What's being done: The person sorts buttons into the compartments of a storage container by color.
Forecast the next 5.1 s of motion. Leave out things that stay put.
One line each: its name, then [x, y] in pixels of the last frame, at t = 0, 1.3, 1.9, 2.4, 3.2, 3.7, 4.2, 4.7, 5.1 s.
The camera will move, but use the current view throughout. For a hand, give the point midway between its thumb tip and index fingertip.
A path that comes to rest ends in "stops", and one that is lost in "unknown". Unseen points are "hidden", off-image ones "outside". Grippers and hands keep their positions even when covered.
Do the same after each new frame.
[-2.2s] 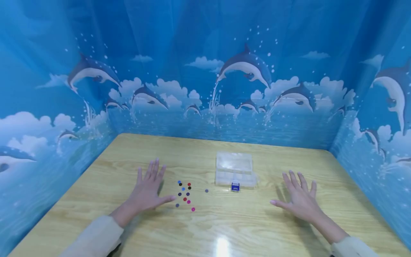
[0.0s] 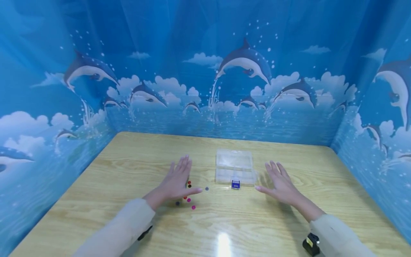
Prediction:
left hand: [195, 174] [214, 164] [218, 165] unknown

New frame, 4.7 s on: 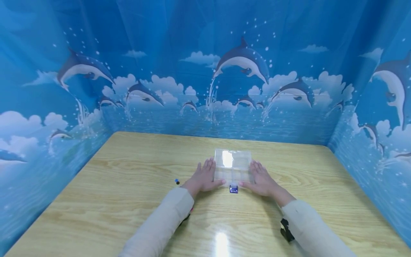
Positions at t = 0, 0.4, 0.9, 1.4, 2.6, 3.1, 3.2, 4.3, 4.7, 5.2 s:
clear plastic compartment box with blue latch: [233, 170] [233, 170] [234, 171] [234, 172] [233, 174] [233, 175] [233, 175] [232, 179] stops

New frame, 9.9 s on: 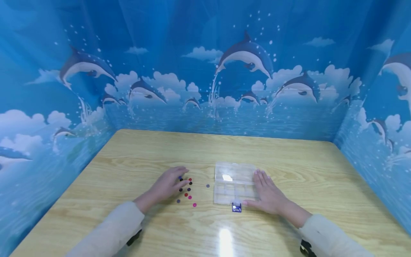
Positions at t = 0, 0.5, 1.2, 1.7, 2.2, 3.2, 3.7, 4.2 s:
left hand: [188, 176] [181, 172] [177, 174] [178, 176] stops

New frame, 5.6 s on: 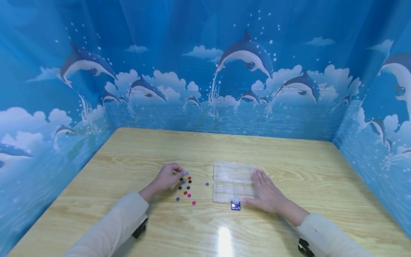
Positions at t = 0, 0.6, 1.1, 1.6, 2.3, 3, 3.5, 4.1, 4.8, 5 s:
light blue button: [187, 173] [195, 176] [199, 177] [204, 178] [212, 180] [218, 181] [219, 182] [219, 189] stops
left hand: [184, 174] [192, 177] [197, 178] [202, 179] [209, 181] [216, 182] [217, 183] [217, 183] [213, 177] [212, 177]

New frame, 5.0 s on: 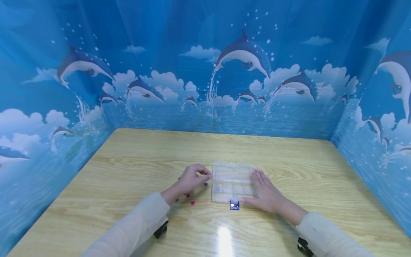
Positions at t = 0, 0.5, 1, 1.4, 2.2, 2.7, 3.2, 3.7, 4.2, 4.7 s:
left hand: [210, 177] [207, 174] [203, 173] [198, 173] [189, 175] [186, 179] [183, 181] stops

